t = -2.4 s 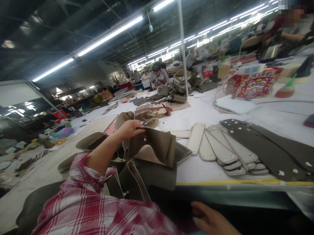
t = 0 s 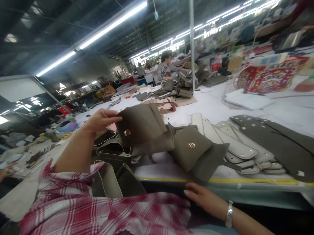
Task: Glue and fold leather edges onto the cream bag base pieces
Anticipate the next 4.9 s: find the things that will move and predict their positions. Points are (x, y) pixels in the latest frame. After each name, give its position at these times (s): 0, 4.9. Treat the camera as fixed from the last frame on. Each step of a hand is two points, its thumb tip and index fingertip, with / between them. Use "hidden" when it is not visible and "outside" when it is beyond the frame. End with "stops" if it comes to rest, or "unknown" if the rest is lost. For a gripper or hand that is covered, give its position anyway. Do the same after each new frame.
left hand: (122, 119)/(123, 119) outside

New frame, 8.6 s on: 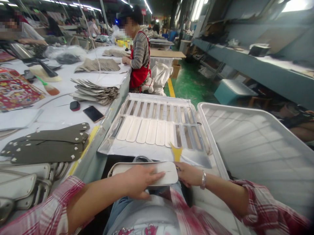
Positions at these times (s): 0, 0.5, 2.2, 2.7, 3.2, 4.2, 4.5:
olive leather bag body with oval opening: (147, 183) (146, 186) (154, 189) (145, 188) (145, 188) (151, 186) (151, 187)
left hand: (150, 200)/(165, 173) (153, 188)/(164, 172) (113, 169)/(107, 179) (113, 168)/(109, 179) stops

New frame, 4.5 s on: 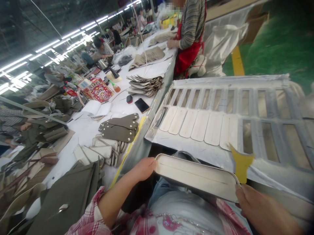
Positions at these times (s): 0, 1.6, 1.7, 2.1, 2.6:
olive leather insert with cream base: (196, 177) (196, 174) (192, 176) (186, 175) (184, 174)
olive leather bag body with oval opening: (195, 189) (195, 186) (191, 187) (186, 185) (185, 185)
left hand: (157, 161)/(154, 169) (159, 161)/(151, 166) (160, 163)/(150, 167) (203, 202)/(212, 188) (216, 216)/(222, 195)
right hand: (246, 199)/(235, 197) (244, 199)/(231, 190) (237, 192)/(242, 204) (238, 190)/(241, 204) (232, 184)/(237, 199)

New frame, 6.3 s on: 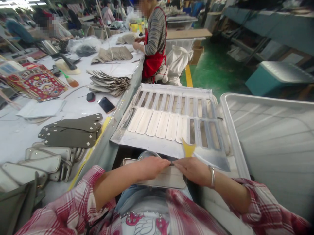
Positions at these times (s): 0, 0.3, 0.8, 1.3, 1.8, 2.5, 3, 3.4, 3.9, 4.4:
olive leather insert with cream base: (156, 177) (156, 176) (153, 174) (148, 170) (144, 167) (151, 170) (148, 171) (149, 171) (150, 170) (150, 168)
olive leather bag body with oval opening: (159, 166) (158, 165) (155, 162) (146, 158) (143, 158) (147, 158) (150, 162) (151, 162) (151, 160) (151, 159)
left hand: (161, 170)/(171, 165) (162, 169)/(171, 162) (145, 164)/(156, 162) (132, 162)/(142, 158) (121, 159)/(129, 159) (130, 165)/(134, 159) (164, 186)/(165, 186) (165, 183)/(165, 186) (164, 179)/(163, 183) (165, 176)/(163, 180)
right hand: (176, 163)/(175, 168) (173, 164)/(175, 167) (162, 161)/(157, 161) (146, 157)/(142, 160) (127, 156)/(126, 162) (157, 159)/(152, 156) (178, 187)/(176, 186) (180, 186)/(177, 185) (179, 182)/(185, 182) (172, 177)/(166, 190)

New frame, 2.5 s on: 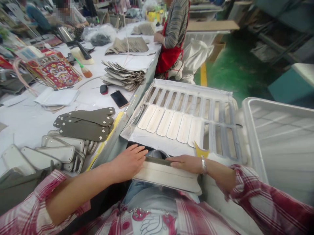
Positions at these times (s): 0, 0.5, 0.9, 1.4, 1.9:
olive leather bag body with oval opening: (162, 162) (165, 167) (167, 167) (168, 165) (167, 163)
left hand: (144, 168)/(148, 161) (181, 197)/(181, 196) (182, 193)/(181, 196) (181, 188)/(179, 192) (181, 185)/(179, 188)
right hand: (173, 164)/(166, 160) (196, 199)/(194, 198) (199, 199)/(196, 197) (198, 194)/(204, 194) (188, 187)/(182, 199)

